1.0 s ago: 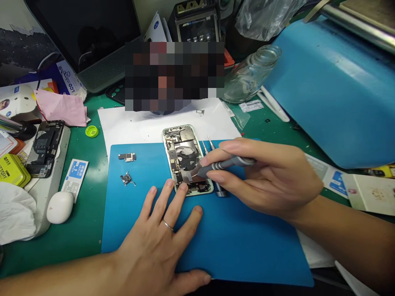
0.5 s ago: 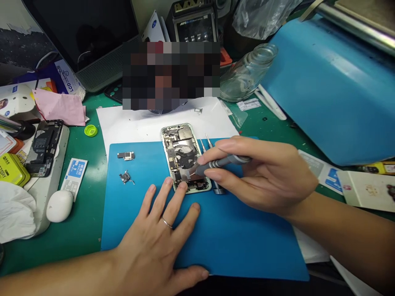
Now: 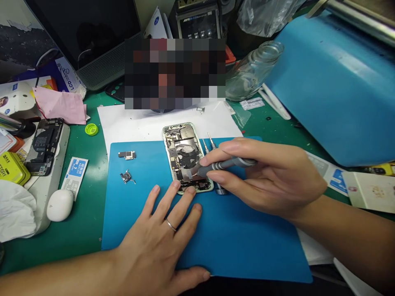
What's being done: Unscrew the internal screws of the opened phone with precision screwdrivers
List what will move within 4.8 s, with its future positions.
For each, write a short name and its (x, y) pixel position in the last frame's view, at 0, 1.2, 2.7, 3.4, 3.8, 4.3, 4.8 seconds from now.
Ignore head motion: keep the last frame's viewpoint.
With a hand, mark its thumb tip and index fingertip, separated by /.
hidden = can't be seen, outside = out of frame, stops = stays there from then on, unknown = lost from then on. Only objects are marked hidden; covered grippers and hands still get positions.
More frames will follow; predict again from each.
gray precision screwdriver: (221, 166) (214, 176) (210, 170) (215, 164) (217, 166) (214, 187) (220, 173)
left hand: (208, 274)/(202, 207) (212, 276)/(204, 207) (214, 279)/(204, 210) (214, 279)/(204, 210) (210, 276)/(203, 211) (212, 281)/(204, 211) (207, 270)/(192, 200)
right hand: (206, 172)/(213, 151) (199, 183)/(191, 176) (198, 178)/(200, 158) (203, 173)/(213, 148) (205, 175)/(218, 148) (202, 196)/(198, 188) (213, 177)/(229, 157)

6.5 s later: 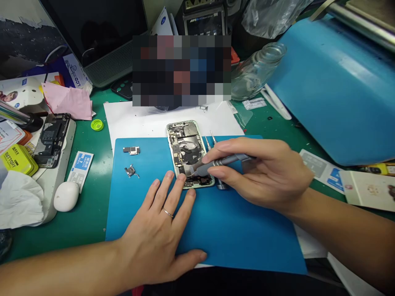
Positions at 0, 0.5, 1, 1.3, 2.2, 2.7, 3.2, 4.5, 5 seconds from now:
gray precision screwdriver: (218, 163) (221, 160) (221, 161) (220, 159) (219, 157) (219, 166) (215, 176) (219, 167) (217, 180)
left hand: (206, 254)/(195, 192) (207, 255)/(196, 193) (204, 253)/(196, 191) (203, 253)/(198, 191) (202, 254)/(202, 196) (180, 202)/(176, 177) (178, 196)/(179, 192) (175, 198)/(176, 189) (178, 199)/(179, 178)
right hand: (206, 168)/(210, 148) (207, 166)/(212, 147) (209, 166)/(213, 146) (207, 165)/(212, 144) (207, 162)/(218, 139) (207, 174)/(215, 151) (206, 186)/(212, 169) (207, 173)/(212, 158) (206, 188)/(203, 175)

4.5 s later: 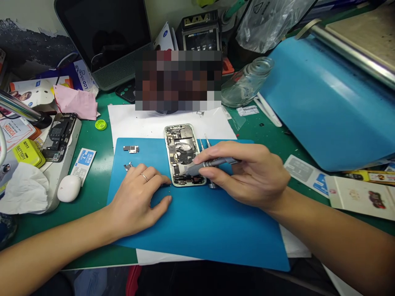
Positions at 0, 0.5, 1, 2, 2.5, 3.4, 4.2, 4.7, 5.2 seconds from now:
gray precision screwdriver: (207, 164) (204, 175) (188, 190) (169, 165) (169, 163) (169, 164) (184, 188) (189, 193) (213, 174)
left hand: (170, 194)/(171, 186) (172, 194)/(174, 175) (175, 199)/(179, 184) (157, 173)/(161, 178) (156, 172)/(162, 172) (157, 173)/(160, 177) (171, 194)/(176, 189) (182, 209)/(176, 199) (166, 186)/(162, 198)
right hand: (198, 170)/(201, 156) (196, 182)/(192, 170) (193, 200)/(191, 195) (209, 141)/(207, 140) (207, 142)/(205, 142) (207, 142)/(203, 142) (198, 199)/(182, 177) (189, 208)/(184, 183) (205, 184)/(215, 159)

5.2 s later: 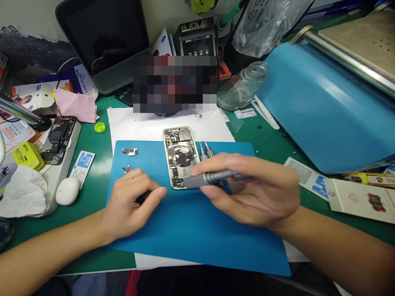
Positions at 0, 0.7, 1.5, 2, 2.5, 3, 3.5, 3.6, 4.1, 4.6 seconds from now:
gray precision screwdriver: (209, 178) (188, 181) (201, 181) (202, 182) (200, 185) (203, 185) (203, 184) (203, 183) (200, 184) (199, 185)
left hand: (164, 189)/(160, 201) (161, 187)/(167, 187) (169, 190)/(173, 188) (169, 192)/(171, 193) (170, 193)/(170, 195) (170, 195)/(170, 197) (171, 195)/(170, 197) (171, 196)/(170, 198) stops
right hand: (202, 187)/(210, 163) (187, 187)/(179, 176) (196, 190)/(206, 165) (198, 190)/(213, 166) (197, 192)/(200, 175) (196, 195)/(204, 164) (195, 192)/(212, 156) (194, 194)/(215, 152) (191, 194)/(213, 154) (189, 195)/(200, 161)

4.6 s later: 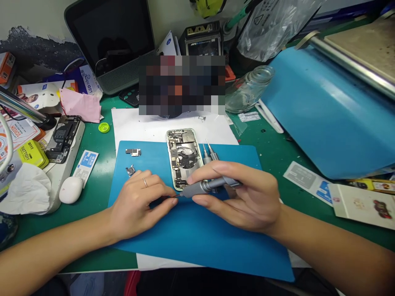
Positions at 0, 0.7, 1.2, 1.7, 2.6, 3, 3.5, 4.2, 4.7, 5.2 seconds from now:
gray precision screwdriver: (205, 187) (211, 183) (210, 183) (210, 186) (209, 186) (212, 169) (205, 170) (201, 175) (209, 168) (212, 165)
left hand: (177, 198)/(175, 199) (176, 197)/(177, 196) (176, 196)/(177, 196) (176, 197)/(177, 198) (178, 200)/(177, 194) (180, 208)/(183, 188) (182, 212)/(184, 188) (181, 211)/(184, 187) (182, 211)/(185, 187) (179, 208)/(182, 190)
right hand: (193, 196)/(209, 163) (199, 191)/(219, 161) (200, 192)/(212, 164) (198, 195)/(214, 162) (198, 190)/(199, 171) (205, 172)/(216, 147) (202, 173)/(197, 151) (197, 177)/(186, 168) (201, 173)/(209, 150) (205, 170)/(217, 144)

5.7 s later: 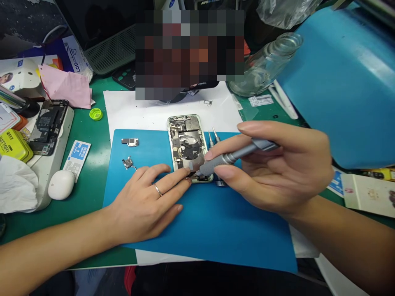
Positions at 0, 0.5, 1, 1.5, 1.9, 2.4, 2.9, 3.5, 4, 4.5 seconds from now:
gray precision screwdriver: (228, 159) (230, 159) (229, 160) (230, 160) (231, 160) (219, 155) (216, 153) (214, 153) (214, 152) (223, 153)
right hand: (211, 165)/(248, 123) (212, 166)/(249, 122) (211, 166)/(244, 122) (209, 165)/(238, 121) (212, 164)/(246, 119) (206, 161)/(223, 128) (204, 160)/(214, 129) (202, 160)/(213, 127) (202, 159)/(209, 128) (203, 164)/(231, 116)

